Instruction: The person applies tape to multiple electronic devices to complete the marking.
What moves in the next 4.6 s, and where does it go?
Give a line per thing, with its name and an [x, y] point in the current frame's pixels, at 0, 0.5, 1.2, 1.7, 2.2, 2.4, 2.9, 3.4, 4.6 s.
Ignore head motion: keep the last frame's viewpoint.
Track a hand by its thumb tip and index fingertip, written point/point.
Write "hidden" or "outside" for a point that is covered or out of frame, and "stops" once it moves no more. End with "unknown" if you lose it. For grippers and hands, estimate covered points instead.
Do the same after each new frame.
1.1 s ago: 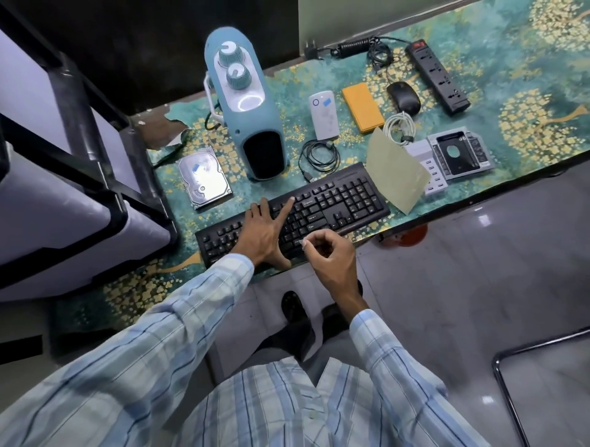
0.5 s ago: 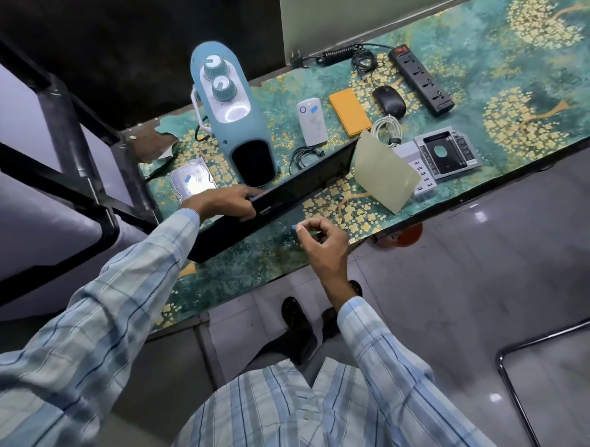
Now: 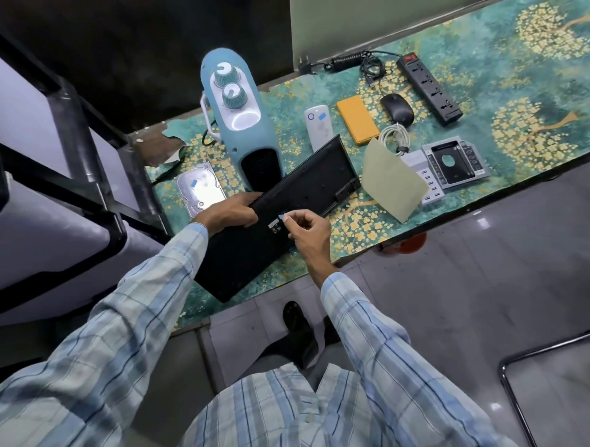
black keyboard: [277, 219] [273, 217] [282, 218] [294, 233] stops
pale yellow backing sheet: [393, 180] [393, 180] [393, 180] [393, 180] [393, 180] [393, 180] [383, 180] [426, 210] [332, 186]
small piece of blue tape: [281, 218] [267, 212] hidden hidden hidden hidden hidden hidden hidden
left hand: [245, 223]/[273, 208] [246, 219]/[270, 207] [265, 235]/[292, 201] [285, 279]/[282, 216] [293, 269]/[280, 217] [304, 258]/[291, 218] [327, 254]/[319, 225] [435, 227]/[431, 207] [318, 231]/[299, 209]
right hand: [284, 217]/[284, 221] [270, 211]/[272, 214] [349, 198]/[314, 210] [345, 225]/[342, 240] [340, 246]/[338, 251] [371, 217]/[373, 215] [393, 183]/[400, 170] [439, 208]/[438, 210] [354, 191]/[351, 182]

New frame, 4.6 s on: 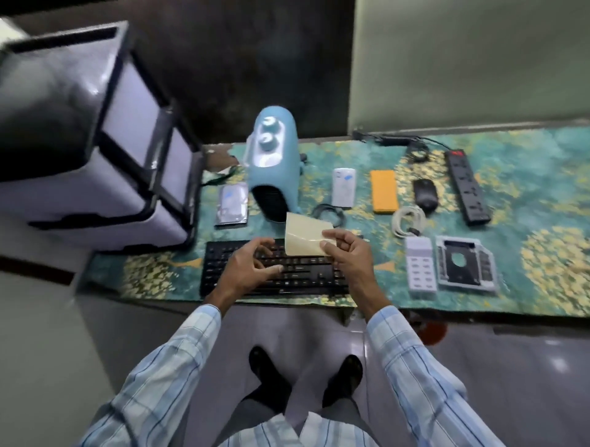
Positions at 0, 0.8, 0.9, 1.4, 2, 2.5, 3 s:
pale yellow backing sheet: [309, 235] [155, 244] [146, 250] [104, 282] [89, 259] [104, 257] [107, 244]
lavender plastic drawer: [120, 233] [120, 233] [126, 239] [123, 250] [116, 276] [114, 274] [109, 252]
left hand: [281, 268]/[274, 244] [121, 254]/[122, 252] [119, 254]/[119, 251] [107, 265]/[105, 269] [91, 301]/[99, 296] [91, 295]/[102, 292] [99, 258]/[111, 260]
right hand: [322, 246]/[323, 237] [166, 245]/[165, 237] [157, 250]/[155, 243] [112, 275]/[108, 267] [98, 255]/[88, 252] [104, 255]/[111, 249] [98, 242]/[97, 239]

